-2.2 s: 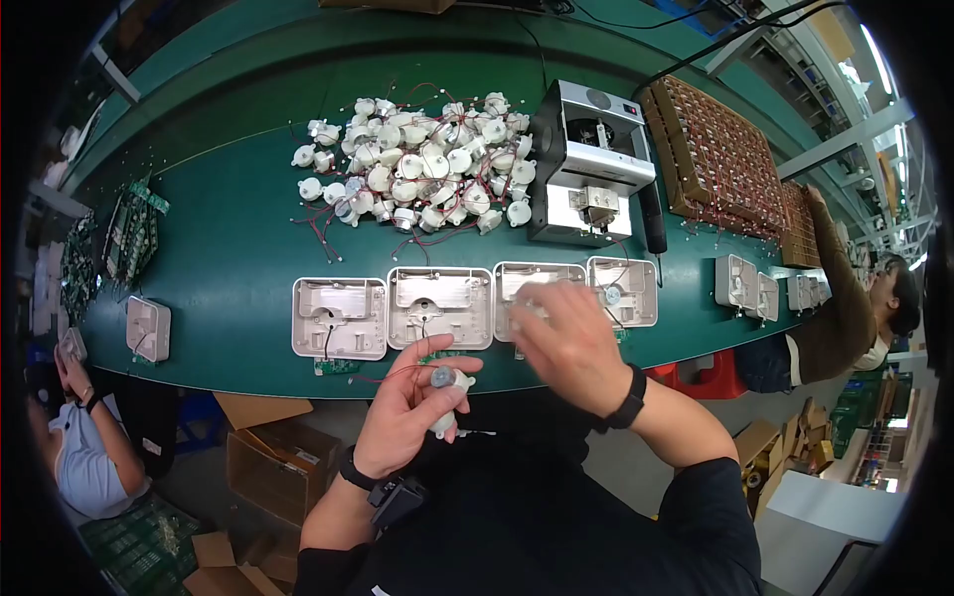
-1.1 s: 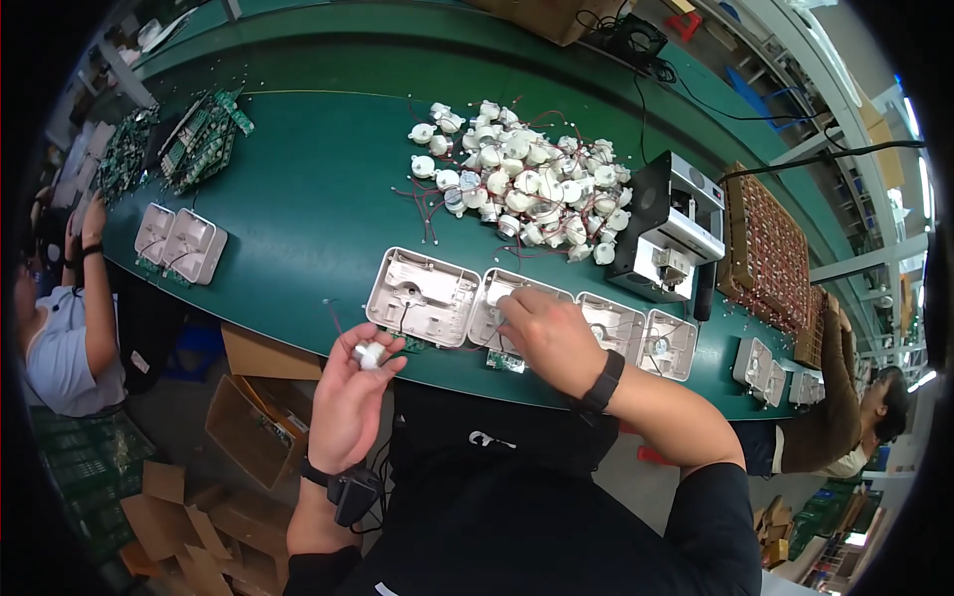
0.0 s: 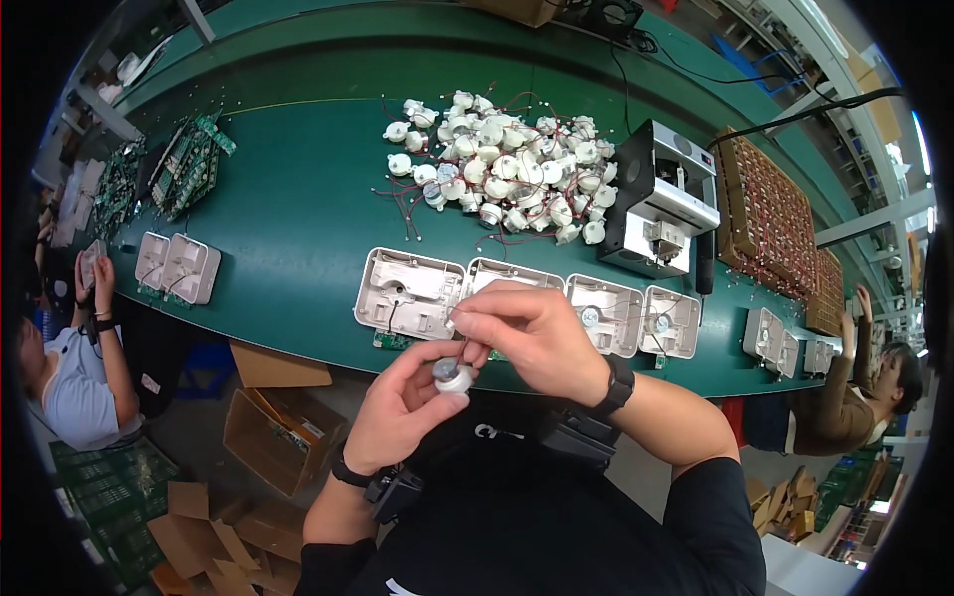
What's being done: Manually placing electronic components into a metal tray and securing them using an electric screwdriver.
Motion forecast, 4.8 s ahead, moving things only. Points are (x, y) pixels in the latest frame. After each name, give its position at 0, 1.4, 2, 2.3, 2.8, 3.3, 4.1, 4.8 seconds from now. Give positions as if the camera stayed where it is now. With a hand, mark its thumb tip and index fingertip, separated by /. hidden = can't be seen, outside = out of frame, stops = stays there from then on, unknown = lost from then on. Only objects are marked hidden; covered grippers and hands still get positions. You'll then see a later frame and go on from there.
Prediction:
black electric screwdriver: (705, 264) (705, 264) (795, 299) (779, 322) (829, 277) (805, 262) (775, 309) (796, 255)
white rectangular housing tray: (408, 294) (402, 294) (389, 293) (391, 293) (395, 294) (405, 294) (396, 293) (425, 299)
small white motor with wires: (452, 375) (376, 294) (368, 293) (371, 293) (376, 293) (385, 294) (374, 293) (400, 299)
left hand: (461, 395)/(462, 352) (373, 315)/(378, 274) (363, 291)/(356, 263) unknown
right hand: (466, 323)/(452, 327) (718, 237)/(725, 228) (782, 269)/(782, 274) (764, 299)/(768, 302) (798, 244)/(799, 245) (759, 229)/(764, 226) (747, 287)/(756, 283) (750, 223)/(760, 217)

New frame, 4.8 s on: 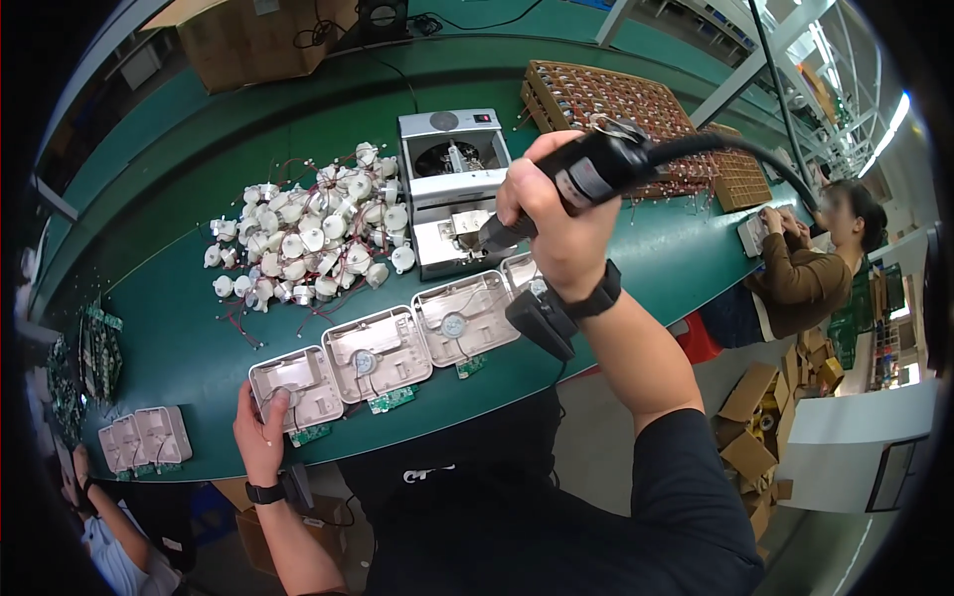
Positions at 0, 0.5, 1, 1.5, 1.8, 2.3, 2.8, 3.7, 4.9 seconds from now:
black electric screwdriver: (569, 185) (559, 167) (624, 271) (600, 258) (607, 244) (688, 331) (681, 312) (686, 275) (550, 279)
white rectangular housing tray: (525, 277) (525, 277) (525, 277) (525, 277) (545, 312) (569, 308) stops
left hand: (279, 394)/(258, 373) (280, 393)/(261, 374) (277, 396)/(260, 374) (278, 396)/(258, 373) (279, 392)/(260, 371) (264, 407)/(240, 389) (267, 400)/(248, 384) (269, 398)/(252, 380) (279, 395)/(258, 377)
right hand: (518, 172)/(532, 156) (520, 150)/(528, 141) (594, 255)/(605, 232) (563, 243)/(577, 234) (563, 229)/(576, 215) (684, 307)/(690, 297) (663, 288)/(672, 278) (668, 244)/(679, 231) (495, 275)/(514, 252)

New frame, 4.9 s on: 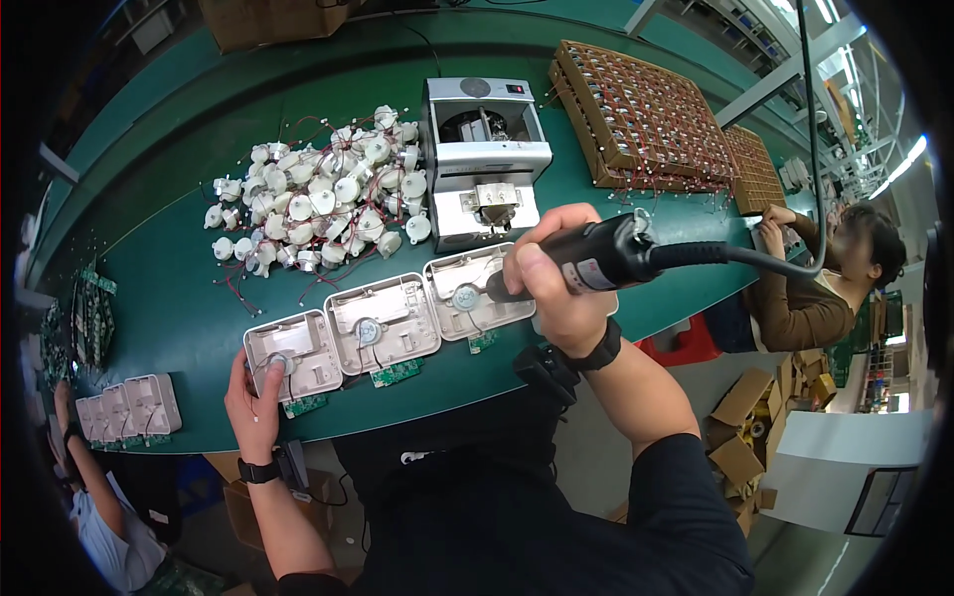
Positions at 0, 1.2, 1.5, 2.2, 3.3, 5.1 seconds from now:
black electric screwdriver: (577, 261) (391, 348) (523, 354) (550, 321) (550, 322) (444, 369)
white rectangular housing tray: (596, 302) (563, 289) (554, 280) (544, 277) (551, 276) (561, 287)
left hand: (275, 366)/(253, 346) (435, 426)/(426, 395) (515, 406)/(522, 364) (546, 379)/(543, 349) (547, 379)/(543, 351) (488, 444)/(482, 409)
right hand: (521, 252)/(542, 229) (605, 298)/(608, 294) (591, 303)/(595, 297) (592, 307)/(593, 303) (601, 301)/(596, 297) (608, 264)/(611, 267)

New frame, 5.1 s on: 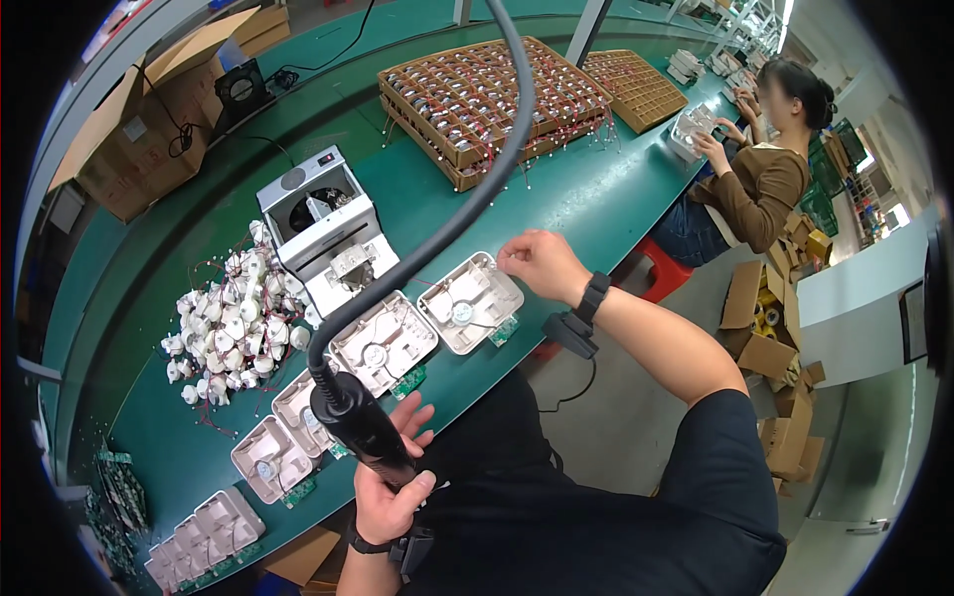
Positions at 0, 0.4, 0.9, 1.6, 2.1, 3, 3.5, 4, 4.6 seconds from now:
black electric screwdriver: (365, 429) (344, 448) (378, 397) (399, 344) (407, 332) (424, 337) (486, 362) (429, 267) (350, 191)
left hand: (431, 479)/(415, 450) (421, 496)/(403, 465) (439, 453)/(427, 425) (459, 395)/(450, 379) (469, 367)/(454, 368) (470, 374)/(454, 367) (494, 417)/(475, 398) (266, 488)/(241, 481) (312, 528)/(305, 523)
right hand: (503, 260)/(510, 261) (498, 265)/(496, 266) (496, 265)/(499, 266) (486, 303)/(480, 300) (515, 385)/(503, 376) (493, 278)/(495, 277) (460, 394)/(431, 329) (406, 233)/(408, 193) (314, 175)/(321, 163)

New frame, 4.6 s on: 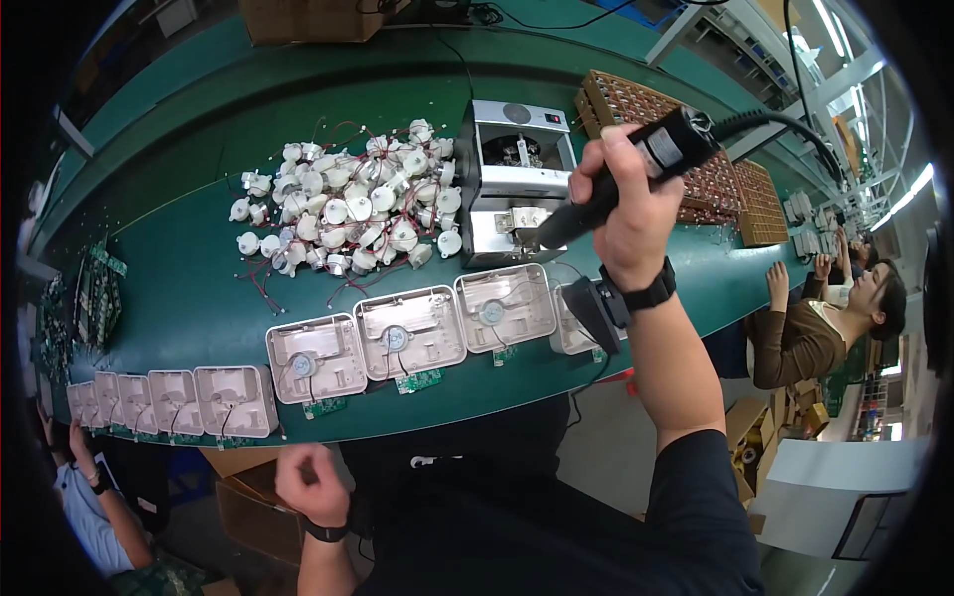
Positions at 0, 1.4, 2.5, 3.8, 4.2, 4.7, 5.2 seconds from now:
black electric screwdriver: (629, 176) (563, 286) (713, 330) (630, 278) (611, 284) (633, 190) (616, 280)
white rectangular housing tray: (316, 358) (328, 356) (392, 333) (430, 321) (430, 321) (449, 324) (457, 323)
white rectangular housing tray: (410, 332) (410, 332) (506, 309) (528, 299) (527, 298) (543, 306) (546, 306)
white rectangular housing tray: (505, 307) (505, 307) (588, 290) (578, 282) (586, 282) (598, 283) hidden
small white motor with wires: (301, 365) (301, 365) (378, 341) (414, 326) (414, 325) (433, 328) (443, 327)
left hand: (312, 445)/(306, 436) (318, 403)/(284, 379) (362, 375)/(335, 341) (413, 330)/(373, 300) (412, 329)/(373, 298) (434, 332)/(391, 299) (444, 329)/(406, 297)
right hand: (611, 140)/(612, 134) (515, 285)/(533, 256) (702, 313)/(713, 305) (593, 266)/(606, 245) (572, 272)/(587, 257) (613, 169)/(622, 155) (577, 271)/(589, 248)

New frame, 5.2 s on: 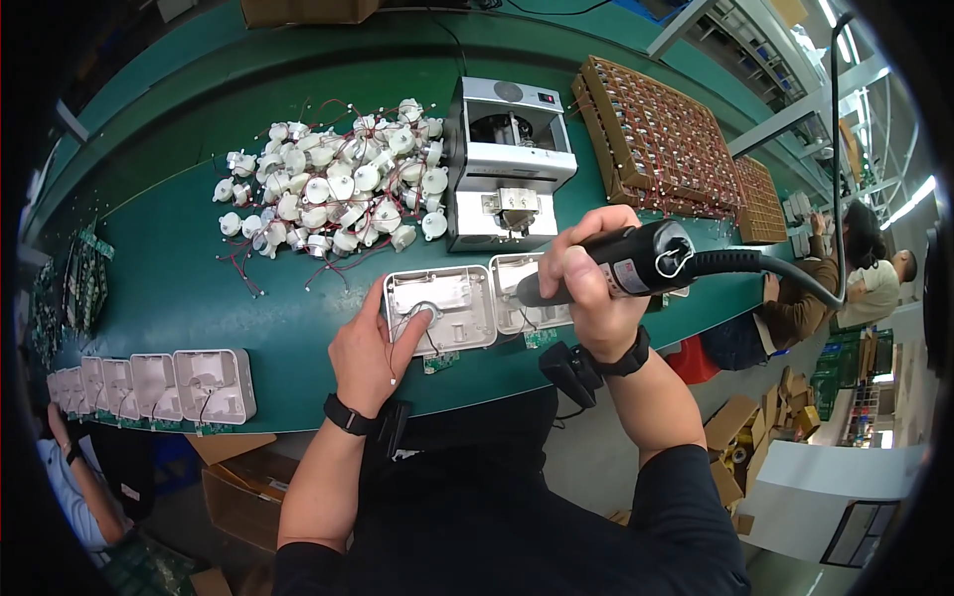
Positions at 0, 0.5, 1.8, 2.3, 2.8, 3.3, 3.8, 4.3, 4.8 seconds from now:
black electric screwdriver: (608, 267) (604, 253) (577, 271) (623, 205) (558, 297) (621, 336) (622, 361) (615, 369) (568, 331)
white rectangular housing tray: (440, 310) (443, 309) (458, 305) (478, 302) stops
white rectangular housing tray: (532, 292) (532, 292) (526, 314) (555, 295) (540, 292) (516, 287) stops
white rectangular housing tray: hidden hidden (631, 298) (622, 292) (610, 285) (593, 274) stops
small white motor with wires: (425, 313) (428, 314) (445, 309) (464, 307) stops
left hand: (427, 316)/(388, 281) (430, 318)/(391, 283) (451, 312)/(410, 278) (468, 308)/(422, 276) (468, 316)/(425, 274) (459, 361)/(442, 313) (452, 350)/(447, 341) (457, 358)/(452, 350) (461, 358)/(424, 283)
right hand: (566, 255)/(580, 231) (574, 243)/(582, 219) (530, 262)/(544, 229) (596, 175)/(597, 165) (500, 305)/(521, 248) (718, 369)/(662, 270) (698, 414)/(649, 298) (654, 409)/(626, 308) (517, 350)/(540, 278)

